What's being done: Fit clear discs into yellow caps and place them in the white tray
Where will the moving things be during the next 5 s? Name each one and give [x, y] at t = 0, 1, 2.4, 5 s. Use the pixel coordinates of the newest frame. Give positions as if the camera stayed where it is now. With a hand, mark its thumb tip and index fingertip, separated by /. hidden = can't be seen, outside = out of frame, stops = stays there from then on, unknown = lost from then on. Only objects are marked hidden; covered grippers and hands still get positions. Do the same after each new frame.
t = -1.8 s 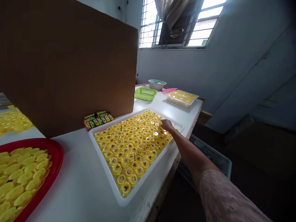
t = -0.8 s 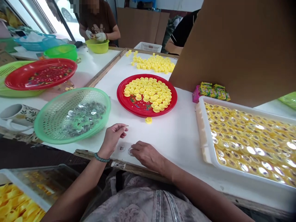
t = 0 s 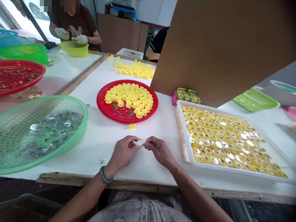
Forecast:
yellow cap: [132, 127] [132, 127] [146, 131] [293, 152]
clear printed disc: [143, 145] [141, 144] [146, 129] outside
left hand: [141, 145]/[141, 142] [141, 142]/[142, 145] [143, 131]/[146, 129] unknown
right hand: [145, 143]/[145, 146] [144, 148]/[140, 141] [149, 132]/[145, 129] [286, 149]/[289, 149]

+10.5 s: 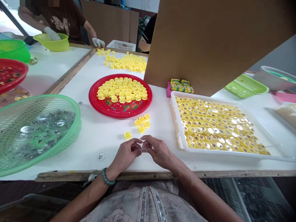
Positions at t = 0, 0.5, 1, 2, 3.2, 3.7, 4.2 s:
yellow cap: [128, 136] [128, 136] [138, 145] [148, 150] [149, 147] [265, 135] hidden
clear printed disc: [142, 146] [142, 148] [151, 145] [148, 149] hidden [268, 134] hidden
left hand: [144, 149]/[143, 144] [141, 146]/[141, 148] [139, 138]/[137, 135] [147, 145]/[148, 147] unknown
right hand: [148, 148]/[141, 140] [141, 150]/[139, 147] [149, 149]/[149, 142] [151, 154]/[150, 150] [150, 156]/[152, 157] [262, 133]/[259, 133] [255, 131]/[252, 126]

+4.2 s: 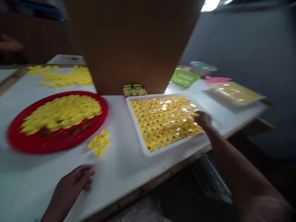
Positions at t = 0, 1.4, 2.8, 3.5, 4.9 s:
yellow cap: [99, 151] [99, 151] [108, 161] [112, 160] [170, 121]
clear printed disc: hidden [85, 182] [112, 163] [104, 161] [176, 119]
left hand: [93, 169]/[92, 168] [89, 183]/[92, 178] [98, 166]/[104, 161] [101, 163]/[105, 157] unknown
right hand: [194, 114]/[192, 111] [89, 179]/[91, 183] [114, 168]/[109, 161] [110, 163]/[109, 163] [171, 123]/[172, 117]

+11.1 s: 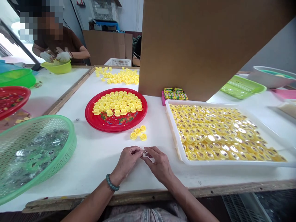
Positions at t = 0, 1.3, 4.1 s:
yellow cap: [133, 136] [139, 152] hidden
clear printed disc: [145, 154] [138, 151] hidden
left hand: [142, 151]/[144, 153] [137, 150]/[140, 147] [144, 150]/[142, 149]

